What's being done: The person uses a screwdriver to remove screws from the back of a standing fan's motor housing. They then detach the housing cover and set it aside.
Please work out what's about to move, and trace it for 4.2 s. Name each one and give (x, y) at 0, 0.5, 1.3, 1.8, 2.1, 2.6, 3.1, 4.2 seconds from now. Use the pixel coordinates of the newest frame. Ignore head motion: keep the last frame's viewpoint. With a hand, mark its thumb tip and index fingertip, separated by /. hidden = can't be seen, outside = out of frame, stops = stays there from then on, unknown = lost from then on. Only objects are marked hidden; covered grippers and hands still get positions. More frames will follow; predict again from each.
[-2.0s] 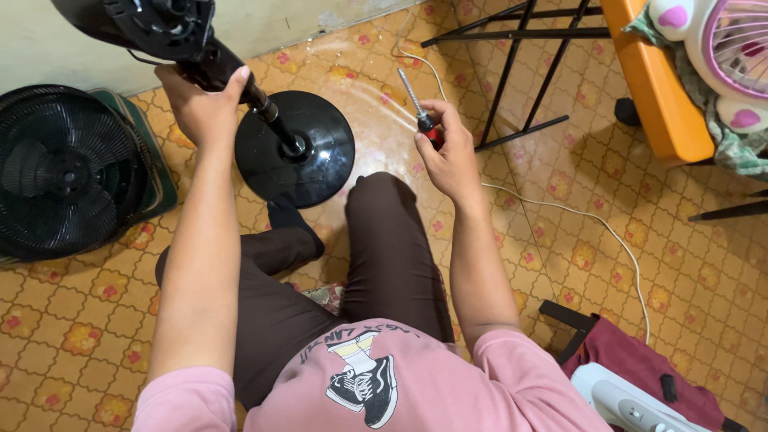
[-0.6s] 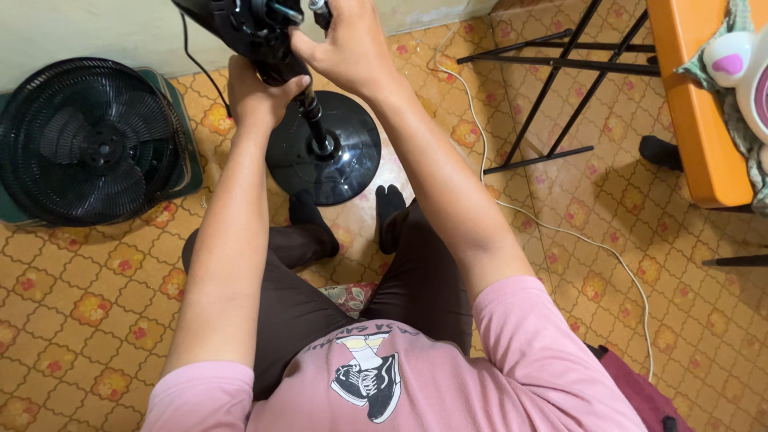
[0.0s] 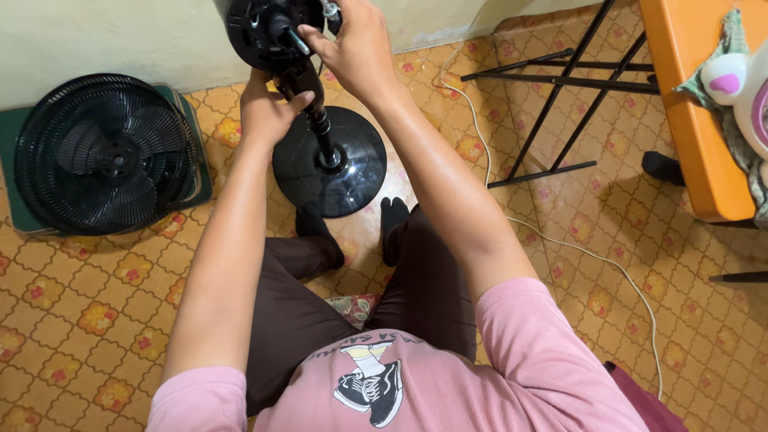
black standing fan motor head: (274, 26) (285, 14) (310, 9) (299, 8) (295, 10) (297, 3) outside (313, 17)
screwdriver with red and black handle: (331, 12) (345, 22) outside outside (343, 3) outside outside (347, 77)
left hand: (311, 97)/(275, 59) (307, 36)/outside (325, 52)/outside (325, 53)/outside (313, 57)/outside (309, 70)/(286, 20) (306, 84)/(298, 23) (324, 78)/(316, 47)
right hand: (302, 28)/outside (313, 40)/(332, 13) (336, 10)/outside (307, 17)/outside (297, 25)/outside (295, 18)/outside (303, 8)/outside (327, 79)/(339, 49)

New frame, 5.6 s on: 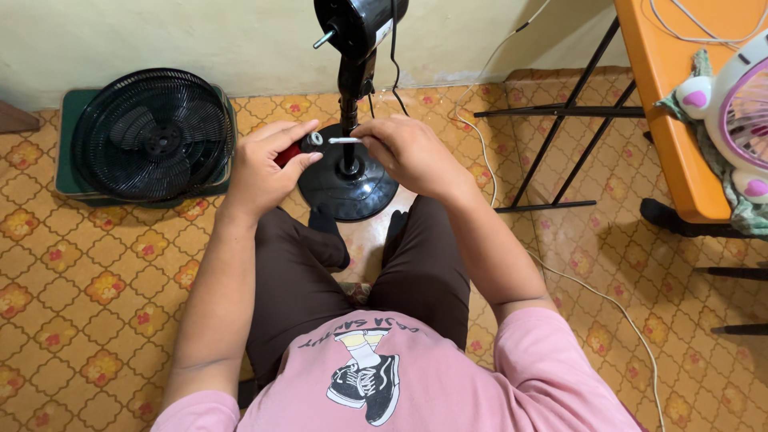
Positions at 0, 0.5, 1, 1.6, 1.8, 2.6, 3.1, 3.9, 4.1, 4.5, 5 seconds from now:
black standing fan motor head: (360, 18) (360, 18) (360, 18) (360, 18) (360, 18) (360, 18) (360, 18) (360, 18) outside (357, 5) (351, 11)
screwdriver with red and black handle: (314, 140) (319, 147) (329, 160) (331, 180) (334, 186) (351, 238) (352, 169) (416, 108) (421, 86) (418, 54) (411, 59)
left hand: (316, 157)/(314, 124) (316, 162)/(316, 135) (337, 170)/(334, 148) (327, 186)/(325, 174) (332, 191)/(329, 180) (351, 245)/(350, 233) (355, 164)/(354, 155) (346, 21)/outside (355, 14)/outside (365, 36)/outside (359, 45)/(363, 14)
right hand: (364, 140)/(358, 133) (357, 149)/(355, 139) (342, 162)/(340, 149) (365, 152)/(370, 150) (362, 161)/(365, 151) (384, 215)/(382, 217) (356, 191)/(360, 154) (400, 113)/(414, 72) (410, 98)/(414, 59) (416, 72)/(410, 34) (412, 70)/(403, 46)

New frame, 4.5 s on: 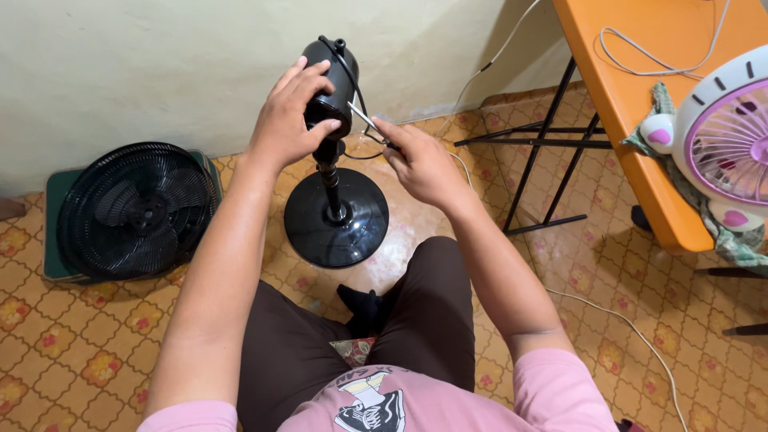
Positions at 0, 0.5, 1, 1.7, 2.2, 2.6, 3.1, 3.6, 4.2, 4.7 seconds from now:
black standing fan motor head: (326, 84) (321, 92) (319, 93) (320, 92) (319, 92) (318, 92) (317, 89) (311, 86) stops
screwdriver with red and black handle: (386, 138) (379, 148) (378, 149) (372, 151) (383, 147) (380, 142) (374, 146) (361, 152) (345, 154) (347, 150)
left hand: (334, 124)/(326, 93) (328, 135)/(328, 110) stops
right hand: (386, 155)/(376, 121) (381, 159)/(369, 137) (377, 154)/(364, 139) (371, 156)/(355, 140) (384, 153)/(369, 134) (384, 152)/(366, 131) (379, 166)/(364, 131) (363, 172)/(359, 134) (341, 170)/(344, 138) (340, 156)/(344, 125)

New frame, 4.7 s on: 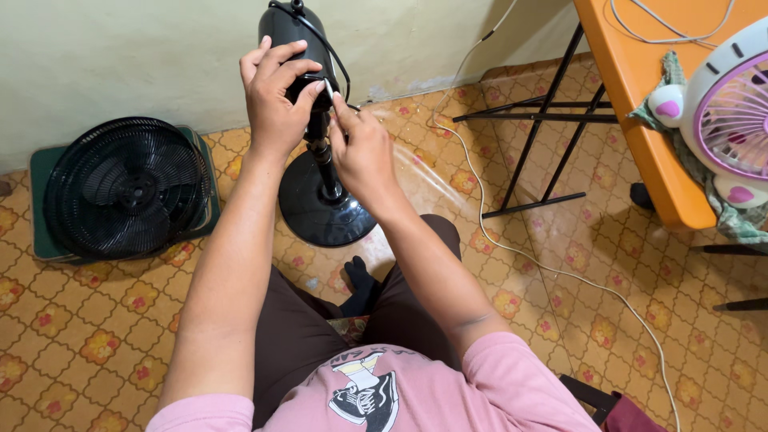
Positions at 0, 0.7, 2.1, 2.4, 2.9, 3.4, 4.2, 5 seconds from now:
black standing fan motor head: (295, 48) (301, 49) (312, 53) (316, 58) (316, 52) (312, 51) (306, 55) (319, 56)
screwdriver with red and black handle: (341, 119) (357, 90) (351, 100) (350, 102) (349, 100) (359, 104) (361, 106) (363, 98)
left hand: (320, 86)/(317, 70) (319, 92)/(315, 74) (317, 96)/(312, 76) (320, 98)/(316, 82) (317, 96)/(316, 80) (312, 99)/(317, 81) (321, 110)/(297, 82) (312, 106)/(298, 65)
right hand: (333, 125)/(336, 92) (352, 95)/(349, 77) (325, 100)/(340, 89) (328, 104)/(340, 92) (328, 106)/(337, 90) (325, 105)/(339, 96) (354, 101)/(356, 94) (344, 97)/(338, 91)

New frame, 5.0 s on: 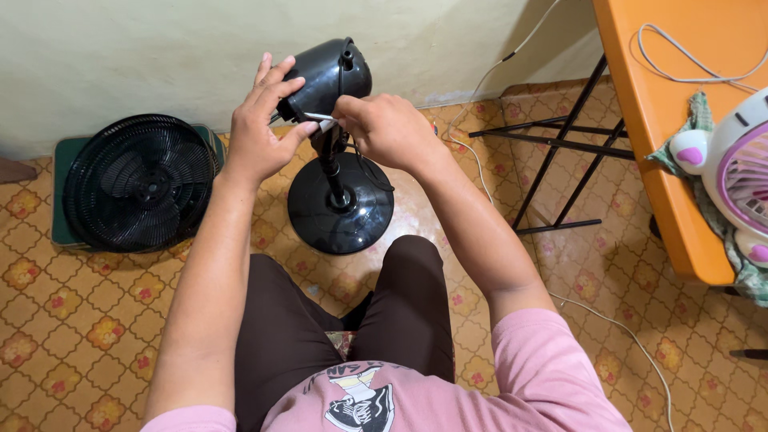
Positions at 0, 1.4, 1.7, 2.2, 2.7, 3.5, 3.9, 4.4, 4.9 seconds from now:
screwdriver with red and black handle: (366, 125) (375, 129) (373, 128) (373, 126) (374, 126) (378, 124) (382, 117) (393, 116) (388, 116)
left hand: (314, 128)/(302, 87) (312, 127)/(307, 101) (311, 124)/(308, 96) (313, 128)/(309, 108) (316, 131)/(312, 110) (319, 124)/(314, 113) (323, 132)/(316, 118) (322, 130)/(305, 91) (311, 120)/(297, 91)
right hand: (346, 123)/(340, 116) (313, 132)/(350, 131) (307, 133)/(344, 131) (311, 136)/(350, 133) (315, 142)/(357, 135) (319, 139)/(357, 131) (321, 147)/(361, 132) (329, 145)/(368, 125) (333, 128)/(359, 108)

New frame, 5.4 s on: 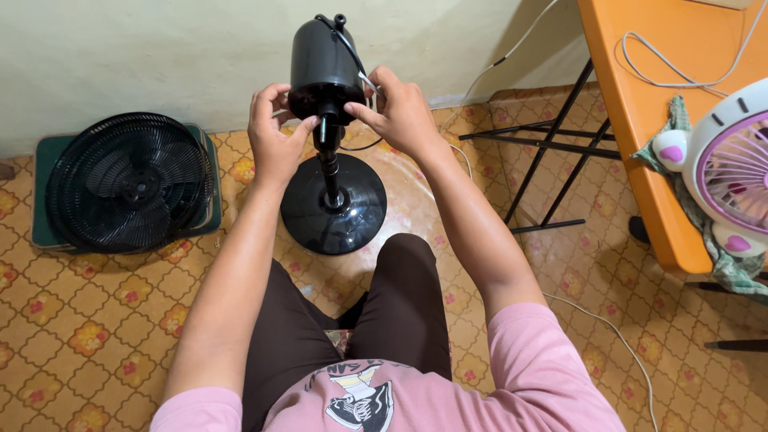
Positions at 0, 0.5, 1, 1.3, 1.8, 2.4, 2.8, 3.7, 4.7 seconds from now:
black standing fan motor head: (326, 67) (323, 66) (315, 57) (316, 57) (329, 65) (307, 67) (307, 72) (278, 71) (293, 64)
screwdriver with red and black handle: (386, 106) (394, 136) (395, 156) (370, 158) (374, 144) (392, 143) (365, 142) (359, 136) (346, 128)
left hand: (317, 117)/(292, 88) (318, 100)/(302, 69) (317, 88)/(304, 66) (328, 90)/(297, 64) (331, 94)/(303, 67) (317, 87)/(314, 57) (312, 108)/(321, 72) (324, 104)/(305, 73) (320, 105)/(310, 102)
right hand: (351, 106)/(375, 94) (382, 113)/(376, 112) (378, 134)/(366, 127) (355, 141)/(343, 128) (365, 140)/(363, 127) (382, 135)/(374, 117) (361, 144)/(352, 123) (355, 139)/(345, 108) (338, 125)/(329, 97)

